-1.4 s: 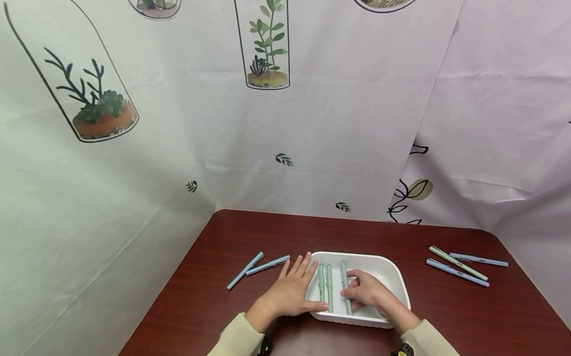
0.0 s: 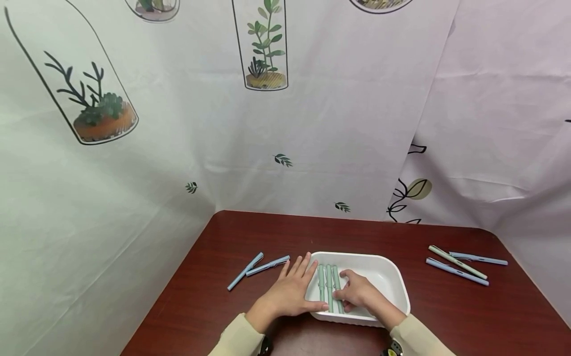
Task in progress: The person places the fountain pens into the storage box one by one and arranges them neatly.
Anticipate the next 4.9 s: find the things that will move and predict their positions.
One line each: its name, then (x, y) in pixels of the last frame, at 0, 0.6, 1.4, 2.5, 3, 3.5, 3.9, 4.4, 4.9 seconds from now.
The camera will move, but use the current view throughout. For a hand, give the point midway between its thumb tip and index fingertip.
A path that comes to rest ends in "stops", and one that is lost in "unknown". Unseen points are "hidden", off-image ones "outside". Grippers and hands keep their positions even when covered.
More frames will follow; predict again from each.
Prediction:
right hand: (335, 290) (350, 278) (392, 266) (438, 274) (446, 273) (446, 273) (449, 274) (450, 273) (450, 269)

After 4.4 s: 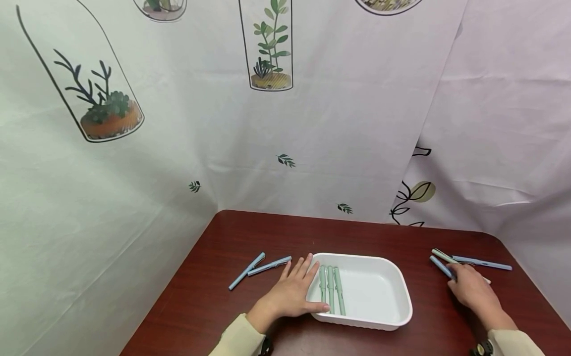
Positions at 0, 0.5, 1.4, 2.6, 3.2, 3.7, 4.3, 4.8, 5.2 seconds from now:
light blue fountain pen: (454, 278) (454, 279) (439, 279) (416, 283) (403, 283) (394, 283) (384, 283) (376, 284) (370, 285)
right hand: (453, 277) (454, 273) (438, 272) (414, 274) (401, 274) (392, 274) (382, 275) (372, 276) (366, 278)

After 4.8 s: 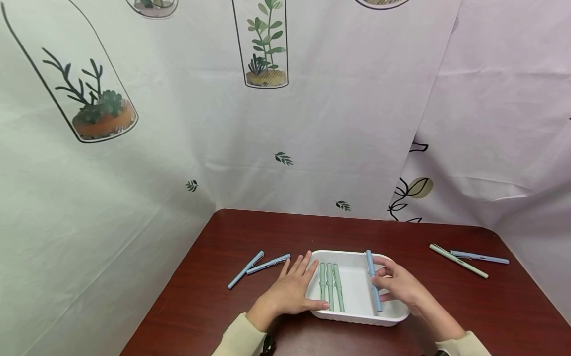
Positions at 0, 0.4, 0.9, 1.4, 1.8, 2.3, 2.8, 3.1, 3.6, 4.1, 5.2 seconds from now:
light blue fountain pen: (374, 281) (368, 282) (362, 284) (357, 285) (356, 286) (351, 288) stops
right hand: (371, 273) (365, 275) (358, 278) (354, 280) (353, 283) (350, 288) (346, 288) (345, 288) (346, 287) (356, 277) (412, 262)

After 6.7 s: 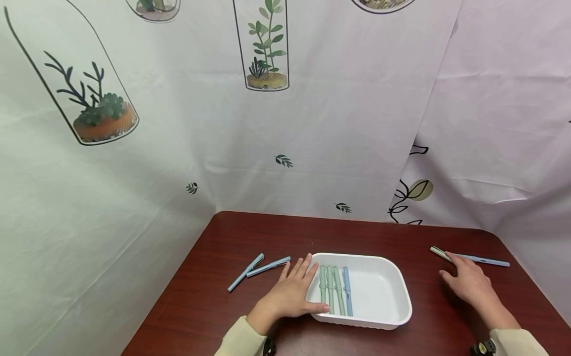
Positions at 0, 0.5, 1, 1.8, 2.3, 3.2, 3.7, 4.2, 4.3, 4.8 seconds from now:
light green fountain pen: (458, 264) (457, 263) (455, 265) (448, 265) (440, 264) (422, 271) (409, 277) (401, 278) (399, 279) (392, 281)
right hand: (446, 264) (450, 266) (455, 266) (448, 265) (437, 261) (423, 264) (406, 271) (399, 275) (398, 275) (392, 277)

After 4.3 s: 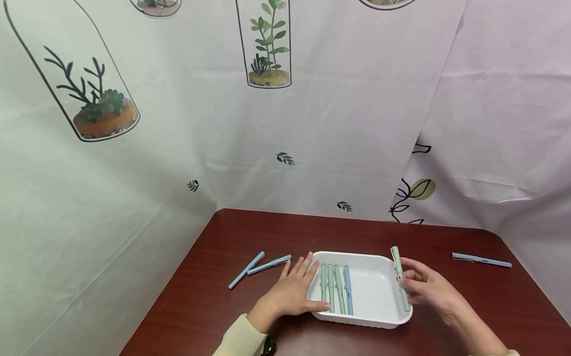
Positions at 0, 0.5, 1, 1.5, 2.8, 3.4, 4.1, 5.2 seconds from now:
light green fountain pen: (401, 279) (394, 281) (386, 283) (377, 284) (365, 288) (360, 289) (357, 291) (355, 291)
right hand: (399, 275) (393, 276) (385, 277) (375, 279) (363, 285) (358, 289) (356, 293) (363, 283)

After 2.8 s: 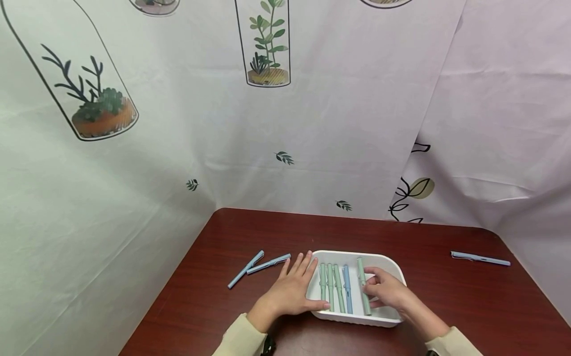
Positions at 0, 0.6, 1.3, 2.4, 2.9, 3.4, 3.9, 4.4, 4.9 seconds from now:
right hand: (362, 284) (357, 287) (355, 292) (362, 282) (382, 276) (406, 270) (424, 268) (443, 264) (457, 258)

